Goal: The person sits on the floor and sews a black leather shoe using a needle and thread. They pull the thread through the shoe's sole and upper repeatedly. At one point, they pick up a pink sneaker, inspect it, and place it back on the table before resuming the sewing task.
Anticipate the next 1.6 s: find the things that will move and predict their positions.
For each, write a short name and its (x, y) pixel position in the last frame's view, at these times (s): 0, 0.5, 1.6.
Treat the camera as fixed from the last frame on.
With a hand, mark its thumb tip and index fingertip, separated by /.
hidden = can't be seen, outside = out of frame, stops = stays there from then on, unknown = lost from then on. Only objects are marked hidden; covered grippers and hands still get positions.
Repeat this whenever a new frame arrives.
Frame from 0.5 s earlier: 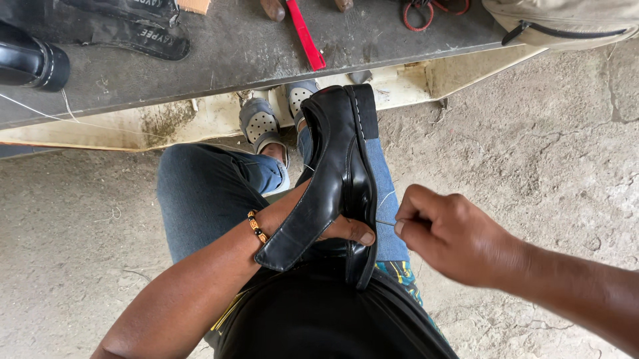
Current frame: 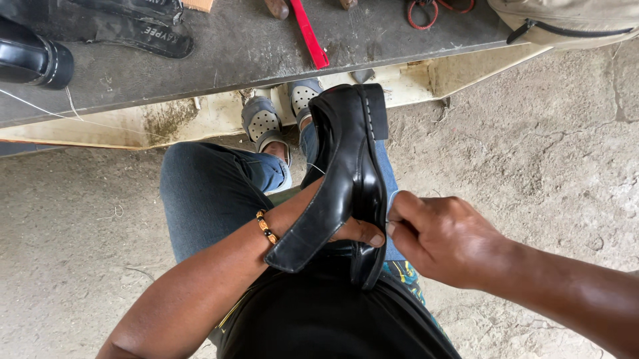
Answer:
stitching awl needle: (389, 224) (402, 206) (405, 216)
left hand: (382, 248)/(378, 226) (319, 196)/(339, 166) (330, 213)/(342, 195)
right hand: (399, 231)/(403, 231) (407, 221)/(399, 209) (398, 234)/(412, 239)

